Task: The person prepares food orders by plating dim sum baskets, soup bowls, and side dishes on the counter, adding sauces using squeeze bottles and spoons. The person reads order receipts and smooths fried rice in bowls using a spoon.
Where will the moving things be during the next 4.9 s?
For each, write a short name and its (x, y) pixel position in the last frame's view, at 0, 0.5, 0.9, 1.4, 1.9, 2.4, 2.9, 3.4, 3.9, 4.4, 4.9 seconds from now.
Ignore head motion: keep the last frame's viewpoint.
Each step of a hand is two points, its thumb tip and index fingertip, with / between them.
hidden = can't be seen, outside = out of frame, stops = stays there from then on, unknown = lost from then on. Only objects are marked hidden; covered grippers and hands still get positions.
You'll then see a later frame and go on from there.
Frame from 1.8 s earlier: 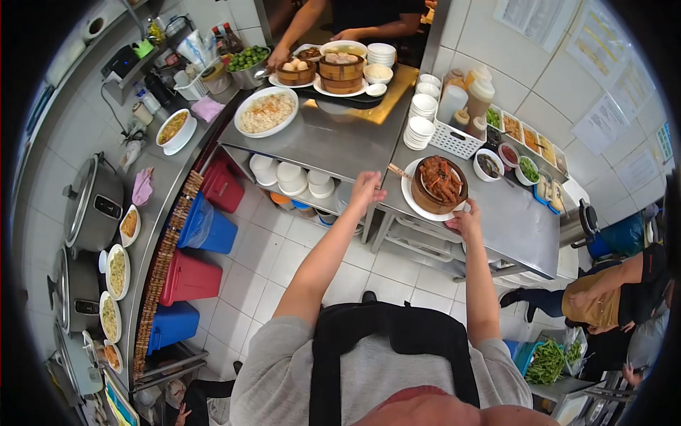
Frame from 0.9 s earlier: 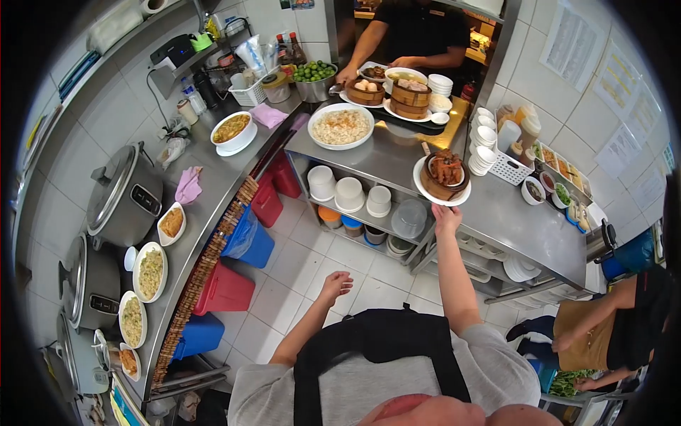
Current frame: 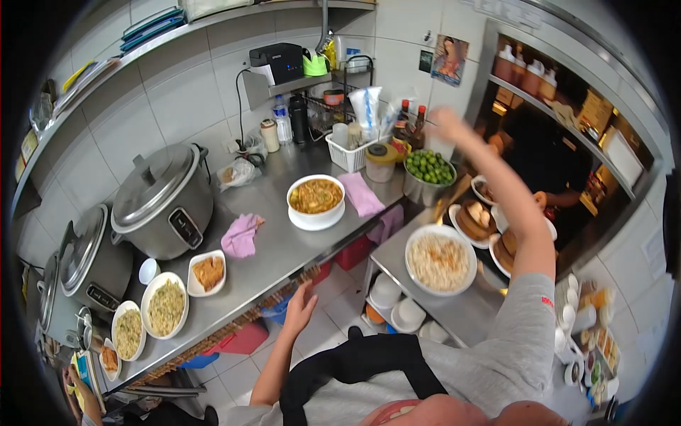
white paper order receipt: hidden hidden hidden (232, 286) (233, 295) (254, 284) (254, 269) (251, 270) (255, 271) (252, 258) (347, 146)
crumpled pink cloth: (242, 235) (242, 235) (242, 235) (242, 235) (242, 228) (260, 216) stops
left hand: (316, 297)/(310, 282) (295, 268)/(292, 267) (270, 268)/(268, 262) (230, 293)/(224, 284) (233, 298)/(219, 285) (246, 298)/(234, 277) (253, 284)/(244, 270) (257, 285)/(244, 273) (260, 287)/(245, 274) (250, 273)/(241, 262) (285, 264)/(286, 256)
right hand: (426, 131)/(431, 121) (473, 10)/(476, 4) (356, 31)/(357, 14) (257, 302)/(246, 296) (245, 242)/(238, 234) (256, 220)/(254, 215) (266, 277)/(259, 274) (266, 281)/(256, 279) (274, 251)/(263, 244) (253, 257)/(243, 236) (354, 143)/(350, 131)

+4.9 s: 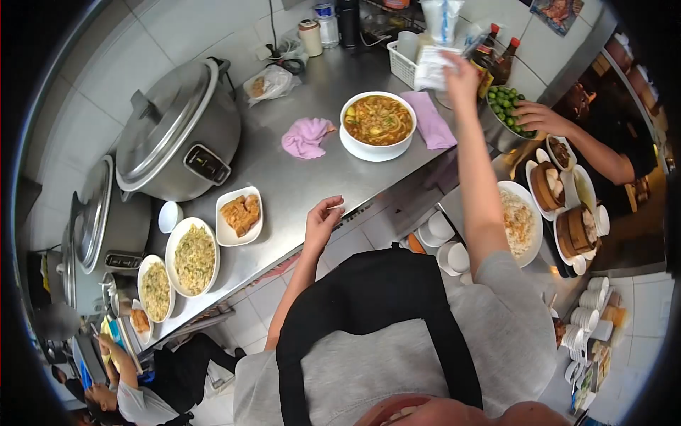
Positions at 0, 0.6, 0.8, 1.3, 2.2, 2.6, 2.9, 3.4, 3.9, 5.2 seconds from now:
white paper order receipt: (434, 68) (462, 47) (458, 74) stops
crumpled pink cloth: (306, 137) (306, 137) (306, 137) (302, 135) (299, 166) (340, 175) (354, 175) (348, 181) (274, 192) (345, 191)
square white dish of fried food: (239, 215) (239, 215) (239, 215) (239, 216) (279, 195) (286, 181) (298, 134) (298, 109) stops
square white dish of fried food: (140, 322) (140, 322) (140, 322) (140, 322) (140, 322) (140, 322) (140, 322) (140, 322) (141, 320) (293, 183)
left hand: (340, 210)/(341, 198) (303, 245)/(302, 235) (288, 260)/(285, 252) (248, 242)/(237, 250) (273, 225)/(256, 213) (283, 209)/(263, 199) (307, 155)/(284, 154) (253, 197)/(254, 183) (152, 324)/(154, 336) (294, 211)/(276, 201)
right hand: (444, 66)/(440, 51) (467, 43)/(474, 42) (458, 71)/(465, 66) (295, 154)/(291, 140) (311, 166)/(294, 161) (345, 180)/(339, 177) (363, 188)/(348, 180) (357, 192)/(340, 182) (275, 203)/(262, 193) (354, 204)/(340, 196)

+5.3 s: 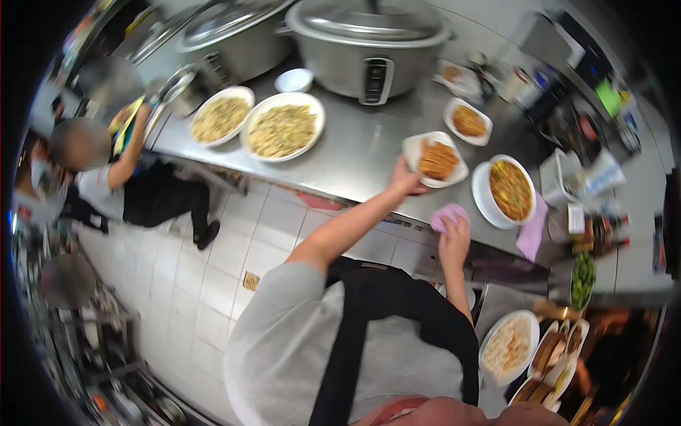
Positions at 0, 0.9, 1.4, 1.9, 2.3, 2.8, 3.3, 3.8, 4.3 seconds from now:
crumpled pink cloth: (448, 218) (384, 164) (390, 174) stops
white plastic rice spoon: hidden (177, 80) (191, 80) (164, 68) (148, 105) (296, 151) (349, 139) (336, 130) (318, 124)
white bowl of fried rice: (283, 128) (283, 128) (283, 128) (283, 128) (283, 128) (283, 128) (297, 131) (323, 133) (328, 138)
left hand: (421, 176)/(410, 153) (159, 94)/(160, 91) (188, 75)/(193, 72) (154, 71)/(153, 69) (146, 127)/(145, 130) (252, 169)/(254, 170) (271, 164)/(267, 155) (296, 158)/(290, 142) (288, 105)/(297, 107)
right hand: (447, 233)/(445, 217) (375, 169)/(378, 152) (384, 204)/(400, 183) (335, 134)/(344, 112) (310, 134)/(311, 110) (282, 157)/(277, 156) (338, 157)/(338, 157) (320, 158)/(337, 133) (311, 145)/(318, 118)

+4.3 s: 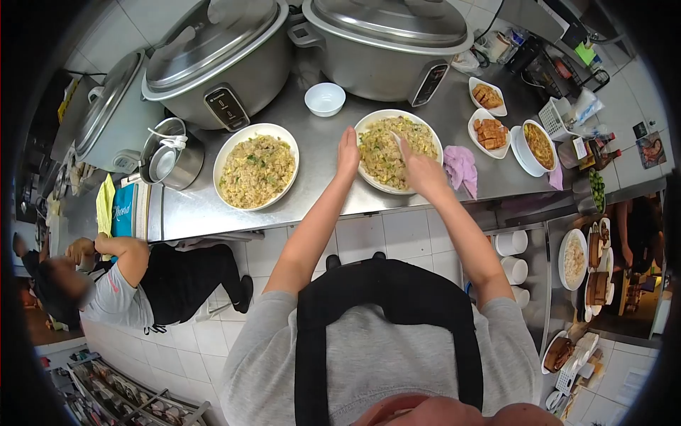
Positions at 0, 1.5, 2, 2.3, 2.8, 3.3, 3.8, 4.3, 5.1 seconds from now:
white plastic rice spoon: (397, 142) (429, 136) (416, 134) (394, 135) (376, 163) (426, 156) (409, 127) (407, 135) (244, 146)
white bowl of fried rice: (398, 151) (395, 154) (393, 154) (392, 155) (396, 154) (401, 160) (407, 164) (396, 151) (393, 155)
white bowl of fried rice: (256, 167) (256, 167) (256, 167) (256, 167) (256, 167) (256, 167) (256, 167) (256, 167) (274, 171)
left hand: (352, 129)/(351, 127) (349, 135)/(352, 130) (350, 135)/(352, 131) (349, 134)/(351, 129) (357, 130)/(359, 123) (363, 170)/(347, 159) (352, 139)/(351, 134) (352, 138)/(351, 134) (245, 205)/(248, 197)
right hand: (413, 167)/(407, 137) (443, 169)/(441, 137) (433, 155)/(420, 126) (420, 154)/(397, 127) (412, 192)/(394, 163) (433, 191)/(441, 159) (408, 142)/(408, 130) (430, 170)/(417, 137) (269, 145)/(245, 135)

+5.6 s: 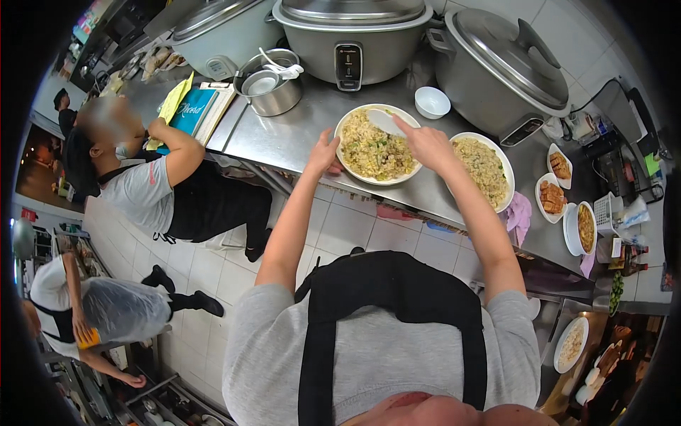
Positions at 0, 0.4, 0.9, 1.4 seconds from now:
white plastic rice spoon: (387, 124) (380, 116) (389, 110) (406, 145)
right hand: (418, 142)/(398, 117) (412, 129)/(390, 108) (416, 120)/(387, 107) (434, 167)/(413, 143)

